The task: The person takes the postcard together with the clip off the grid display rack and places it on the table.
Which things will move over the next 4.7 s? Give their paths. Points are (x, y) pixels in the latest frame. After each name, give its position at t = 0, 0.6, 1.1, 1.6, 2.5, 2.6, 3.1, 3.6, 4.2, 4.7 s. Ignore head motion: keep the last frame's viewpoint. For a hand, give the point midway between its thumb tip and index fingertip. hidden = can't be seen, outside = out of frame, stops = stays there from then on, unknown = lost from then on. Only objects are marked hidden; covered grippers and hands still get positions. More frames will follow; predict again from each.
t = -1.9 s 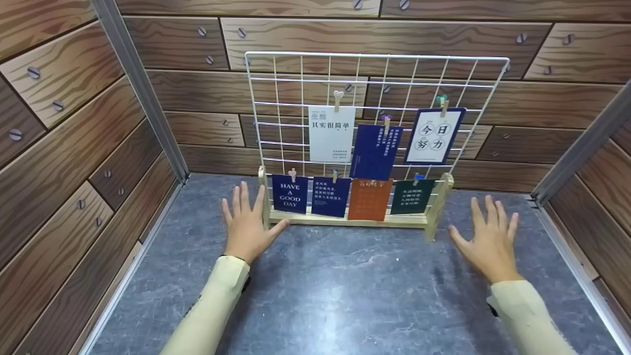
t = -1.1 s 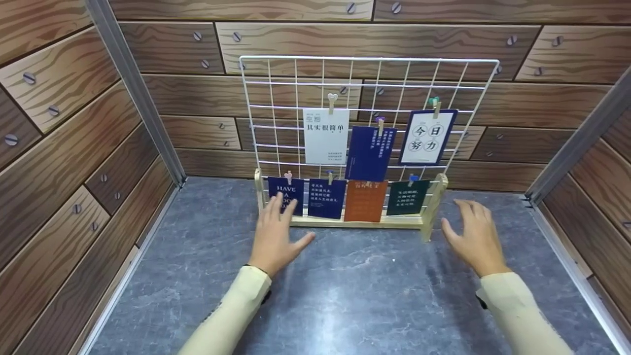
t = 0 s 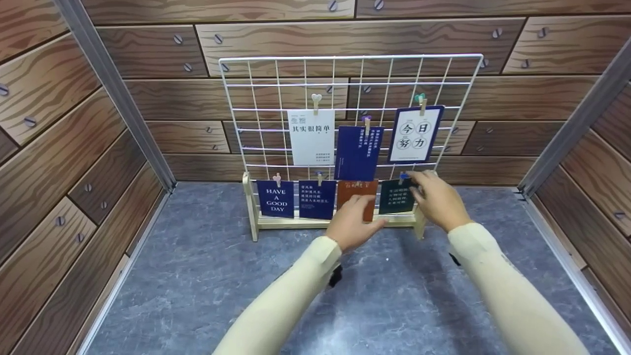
left hand: (389, 212) (397, 195) (398, 194) (398, 194) (393, 190) (391, 189) (388, 188) (390, 188) (389, 189) (389, 193)

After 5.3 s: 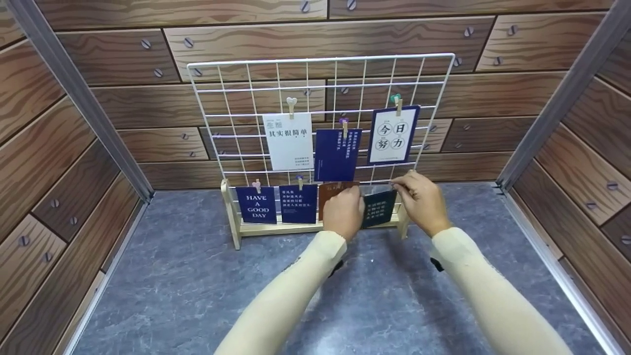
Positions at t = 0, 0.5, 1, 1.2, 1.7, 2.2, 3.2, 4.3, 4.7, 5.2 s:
dark green postcard: (378, 209) (364, 221) (336, 216) (323, 223) (288, 251) (264, 257) (255, 277) (266, 282) stops
wooden clip with blue decoration: (393, 185) (402, 198) (405, 205) (408, 209) (413, 212) (419, 220) (428, 238) (421, 247) (420, 251) (417, 252)
left hand: (367, 202) (357, 209) (333, 216) (323, 220) (294, 229) (271, 236) (261, 247) (272, 254) stops
right hand: (400, 188) (409, 200) (414, 207) (415, 211) (420, 215) (428, 222) (431, 240) (426, 251) stops

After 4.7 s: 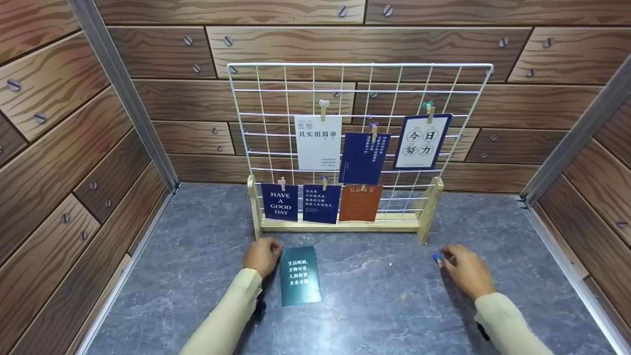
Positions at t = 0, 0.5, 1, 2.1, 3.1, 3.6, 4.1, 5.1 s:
left hand: (291, 251) (292, 251) (291, 251) (290, 251) (307, 230) (345, 212) (385, 179) (406, 145)
right hand: (446, 258) (447, 258) (448, 263) (448, 263) (449, 251) (445, 215) (444, 170) (437, 109)

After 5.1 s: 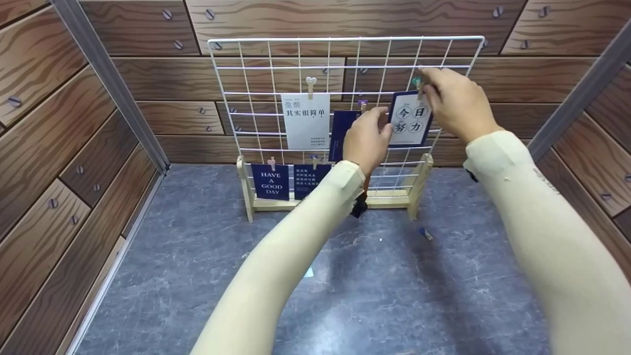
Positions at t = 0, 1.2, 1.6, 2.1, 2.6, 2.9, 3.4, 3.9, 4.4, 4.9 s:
white postcard with blue border: (410, 119) (411, 120) (411, 120) (405, 124) (384, 144) (373, 161) (358, 182) (350, 196) (342, 218) (334, 232)
wooden clip with green decoration: (419, 87) (419, 88) (420, 89) (419, 90) (400, 123) (390, 141) (375, 163) (375, 170) (395, 194) (418, 217)
left hand: (395, 123) (402, 114) (401, 113) (399, 119) (378, 139) (367, 160) (353, 181) (342, 194) (332, 210) (324, 220)
right hand: (426, 85) (425, 93) (426, 94) (426, 100) (409, 129) (399, 149) (384, 167) (384, 177) (401, 196) (422, 221)

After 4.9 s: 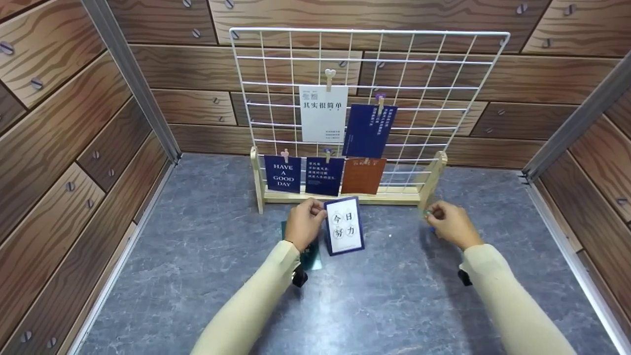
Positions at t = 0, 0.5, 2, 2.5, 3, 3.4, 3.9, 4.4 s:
white postcard with blue border: (344, 226) (341, 237) stops
wooden clip with green decoration: (428, 215) (425, 223) (428, 227) (427, 227) (427, 230) (431, 235) stops
left hand: (334, 214) (327, 224) (336, 233) (335, 235) (334, 235) (334, 222) (326, 203) (324, 196)

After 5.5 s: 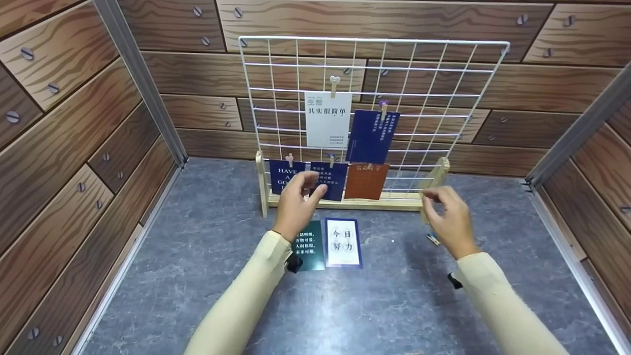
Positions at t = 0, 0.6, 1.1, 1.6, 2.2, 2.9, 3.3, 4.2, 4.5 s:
left hand: (331, 185) (338, 178) (342, 175) (344, 174) (347, 172) (353, 163) (356, 153) (360, 146) (361, 144)
right hand: (429, 200) (424, 191) (421, 185) (417, 184) (413, 180) (408, 154) (405, 125) (391, 112) (392, 112)

